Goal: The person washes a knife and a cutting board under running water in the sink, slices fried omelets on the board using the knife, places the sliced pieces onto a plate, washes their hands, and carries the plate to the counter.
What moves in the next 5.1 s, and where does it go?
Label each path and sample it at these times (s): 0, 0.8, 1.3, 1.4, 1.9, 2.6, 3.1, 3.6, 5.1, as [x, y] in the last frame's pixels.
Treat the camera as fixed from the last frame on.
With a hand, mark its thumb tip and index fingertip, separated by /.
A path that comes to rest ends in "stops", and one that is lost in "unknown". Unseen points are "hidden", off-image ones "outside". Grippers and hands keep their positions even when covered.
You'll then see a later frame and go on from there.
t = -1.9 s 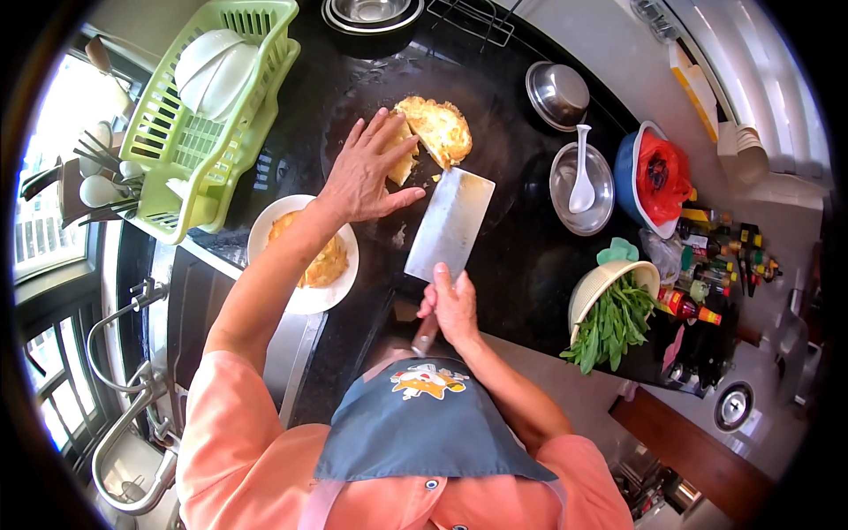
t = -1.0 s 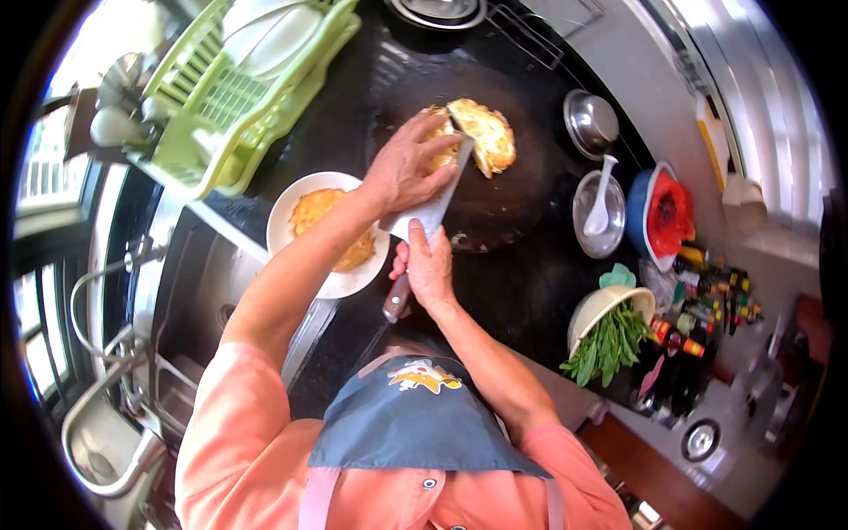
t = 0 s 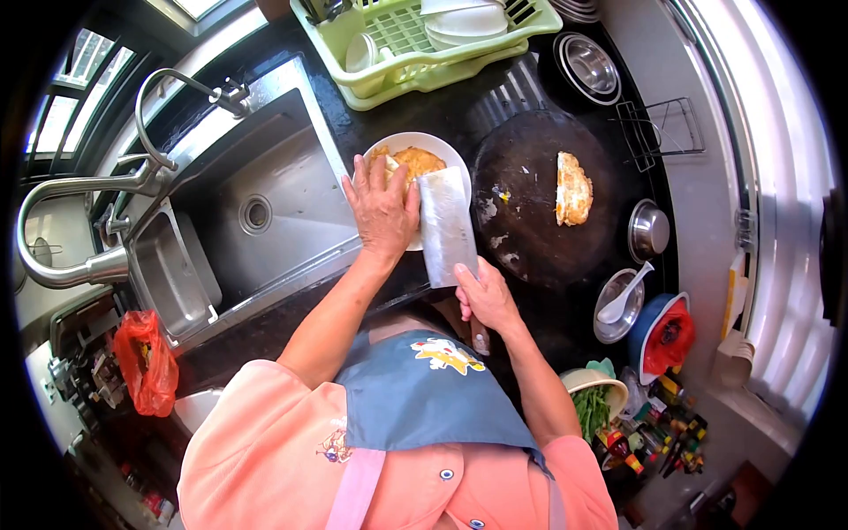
steel cleaver: [449, 241] [525, 270] [578, 301] [585, 301] [589, 293] [573, 260] [547, 232] [568, 249] [587, 273]
sliced omelet half: [382, 172] [402, 196] stops
fried omelet half: [572, 188] [572, 188] [572, 188] [573, 193] [564, 191] [526, 210] [536, 212] [531, 213] [558, 220]
left hand: [415, 188]/[403, 166] [383, 227]/[378, 216] [559, 172]/[556, 157] [581, 175]/[582, 159] [576, 188]/[565, 168] [520, 227]/[509, 220] [518, 226]/[504, 221] [523, 221]/[518, 214] [541, 202]/[533, 191]
right hand: [457, 266]/[454, 273] [526, 298]/[515, 300] [572, 324]/[559, 325] [579, 326]/[565, 327] [583, 315]/[571, 318] [568, 305]/[570, 308] [545, 280]/[551, 284] [561, 291]/[567, 298] [579, 308]/[577, 311]

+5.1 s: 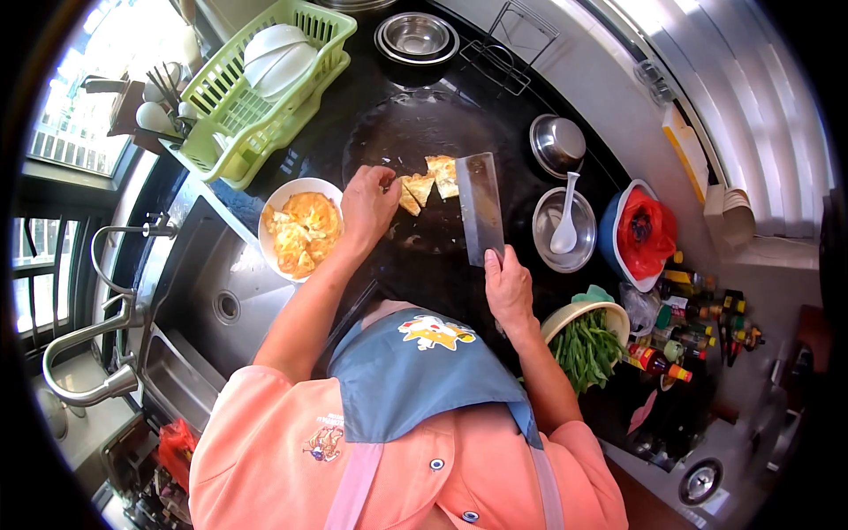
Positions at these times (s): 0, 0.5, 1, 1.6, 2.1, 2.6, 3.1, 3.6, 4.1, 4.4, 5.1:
steel cleaver: [481, 216] [500, 234] [467, 242] [445, 206] [426, 202] [409, 192] [424, 207] [402, 205] [461, 221] [495, 215] [477, 219]
fried omelet half: [427, 185] [454, 178] [432, 138] [393, 175] [394, 185] [395, 184] [394, 193] [399, 191] [405, 189] [416, 190] [425, 186]
left hand: [399, 179]/[390, 174] [451, 177]/[448, 152] [433, 137]/[426, 129] [384, 172]/[385, 170] [376, 184]/[369, 176] [374, 191]/[368, 188] [378, 207]/[370, 205] [376, 206]/[370, 205] [385, 206]/[378, 198] [386, 192]/[376, 174] [424, 211]/[425, 159]
right hand: [488, 252]/[495, 256] [505, 266]/[505, 273] [486, 278]/[492, 282] [458, 232]/[468, 236] [450, 239]/[462, 242] [435, 225]/[448, 228] [448, 251]/[461, 254] [429, 248]/[441, 248] [472, 258]/[481, 260] [499, 254]/[508, 258] [476, 249]/[474, 255]

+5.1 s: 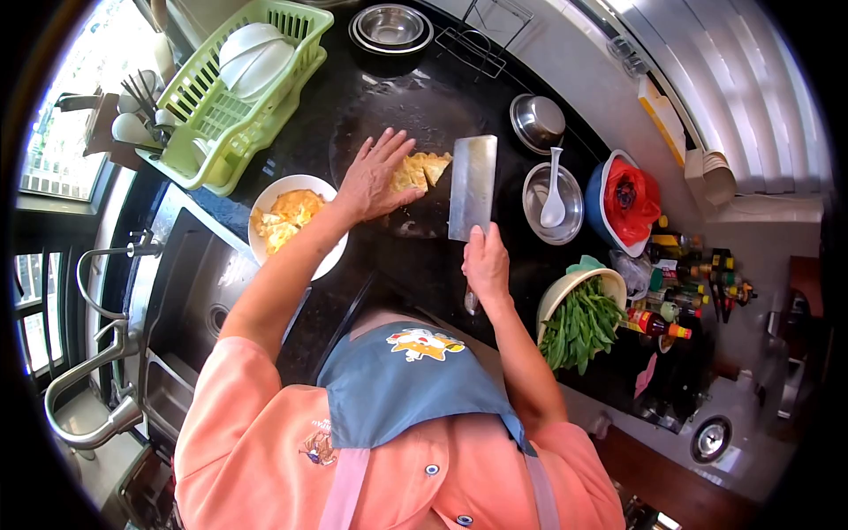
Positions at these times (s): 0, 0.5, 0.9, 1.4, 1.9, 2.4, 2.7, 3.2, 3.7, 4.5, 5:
steel cleaver: [472, 199] [452, 218] [402, 218] [372, 252] [380, 227] [400, 220] [392, 221] [395, 221] [462, 192] [457, 122] [421, 140]
fried omelet half: [417, 171] [430, 165] [422, 155] [334, 175] [292, 207] [307, 220] stops
left hand: [418, 196]/[414, 144] [422, 210]/[443, 171] [421, 187]/[433, 164] [356, 195]/[344, 172] [323, 204]/[306, 190] [279, 275]/[274, 271] [295, 272]/[291, 270] [297, 246]/[295, 245] [280, 246]/[273, 236] [218, 279]/[213, 271] [202, 333]/[199, 326]
right hand: [474, 228]/[472, 234] [447, 239]/[441, 246] [397, 222]/[394, 233] [367, 250]/[370, 259] [393, 248]/[397, 256] [414, 241]/[415, 250] [408, 244]/[408, 253] [410, 245]/[409, 251] [473, 212]/[467, 225] [470, 158]/[474, 149] [427, 184]/[437, 159]

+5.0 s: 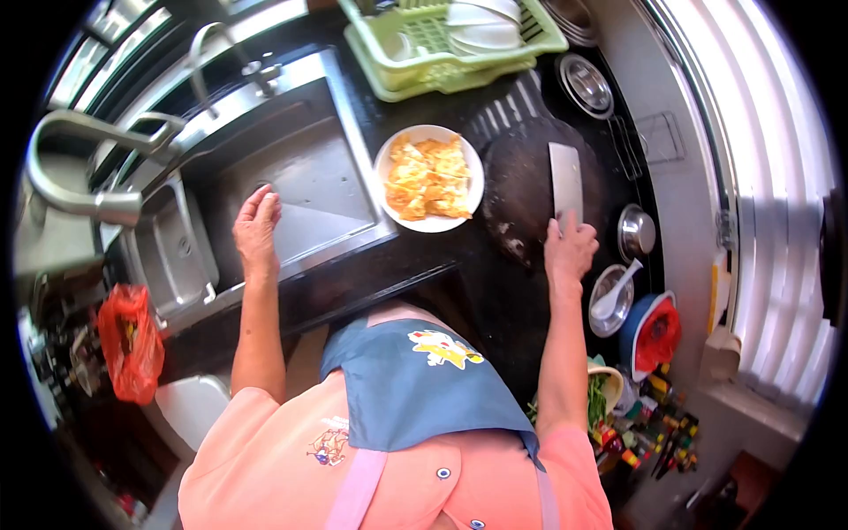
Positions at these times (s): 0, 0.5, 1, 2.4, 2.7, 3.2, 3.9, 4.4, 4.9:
left hand: [270, 196]/[269, 187] [211, 324]/[208, 310] [164, 338]/[163, 325] [216, 178]/[222, 181] [207, 184]/[219, 179] [193, 224]/[205, 208] [204, 161]/[234, 158] [182, 217]/[200, 202] [189, 227]/[199, 209]
right hand: [555, 224]/[573, 212] [471, 264]/[494, 238] [280, 263]/[284, 240] [175, 147]/[181, 124] [191, 230]/[206, 196] [193, 194]/[192, 209] [168, 245]/[198, 203] [195, 200]/[187, 211] [214, 187]/[208, 202]

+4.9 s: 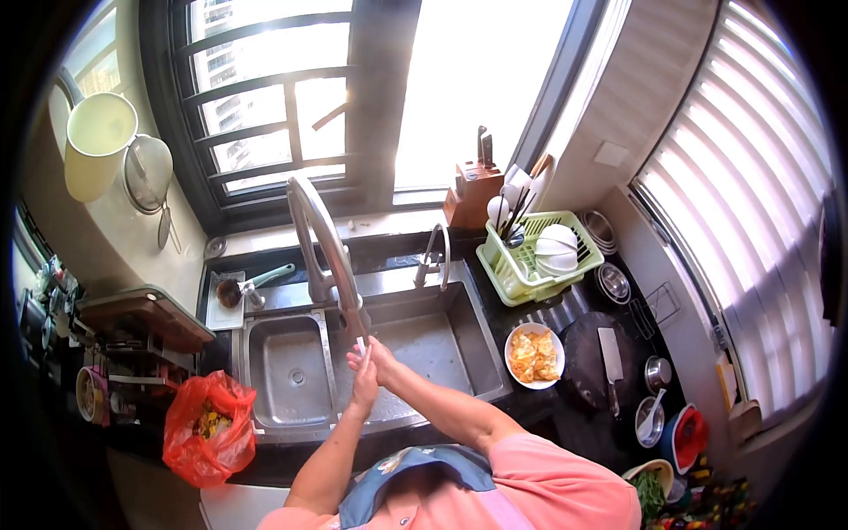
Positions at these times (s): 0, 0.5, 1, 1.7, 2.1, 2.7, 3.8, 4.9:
white plate of omelet: [534, 355] [534, 355] [534, 355] [534, 355] [534, 355] [534, 355] [527, 359] [513, 372]
steel faucet lever: [347, 256] [347, 256] [347, 256] [347, 256] [347, 256] [347, 256] [355, 266] [398, 262]
left hand: [372, 358]/[371, 348] [355, 332]/[366, 336] [372, 363]/[362, 353] [382, 358]/[364, 348] [372, 360]/[375, 366] [385, 379]/[380, 371] [353, 271]/[362, 253] [428, 390]/[424, 374]
right hand: [368, 337]/[355, 347] [328, 377]/[359, 353] [353, 358]/[353, 352] [358, 376]/[353, 361] [373, 396]/[364, 383] [426, 389]/[428, 388] [539, 384]/[541, 377] [531, 397]/[528, 386]

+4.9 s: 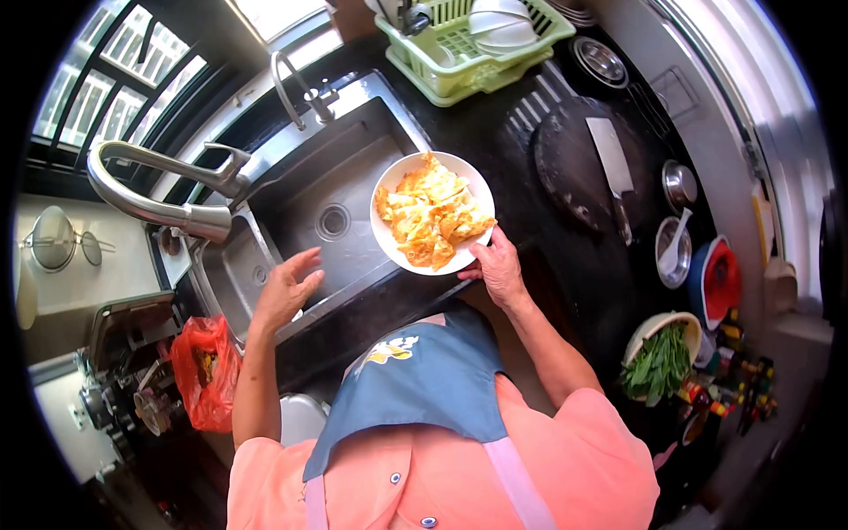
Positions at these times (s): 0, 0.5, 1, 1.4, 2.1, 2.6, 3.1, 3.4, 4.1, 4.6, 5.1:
white plate of omelet: [432, 213] [486, 322] [557, 453] [615, 480] [655, 447] stops
pink cloth: hidden [660, 462] [660, 462] [660, 462] [660, 462] [660, 462] [660, 462] [660, 462] [657, 491] [655, 511] [637, 504]
left hand: [319, 274]/[318, 251] [364, 276]/[357, 256] [511, 388]/[512, 368] [582, 426]/[585, 413] [653, 455]/[658, 449] [653, 467]/[656, 461] [647, 473]/[650, 467] [646, 469]/[649, 463] [649, 472]/[651, 464] [652, 490]/[653, 481] [641, 490]/[639, 485]
right hand: [471, 244]/[469, 224] [506, 368]/[513, 347] [550, 477]/[559, 465] [598, 497]/[605, 490] [643, 467]/[639, 464] [689, 443]/[687, 437] [688, 430]/[690, 424] [689, 452]/[689, 450] [666, 492]/[664, 491] [651, 518]/[658, 511] [646, 503]/[645, 494]

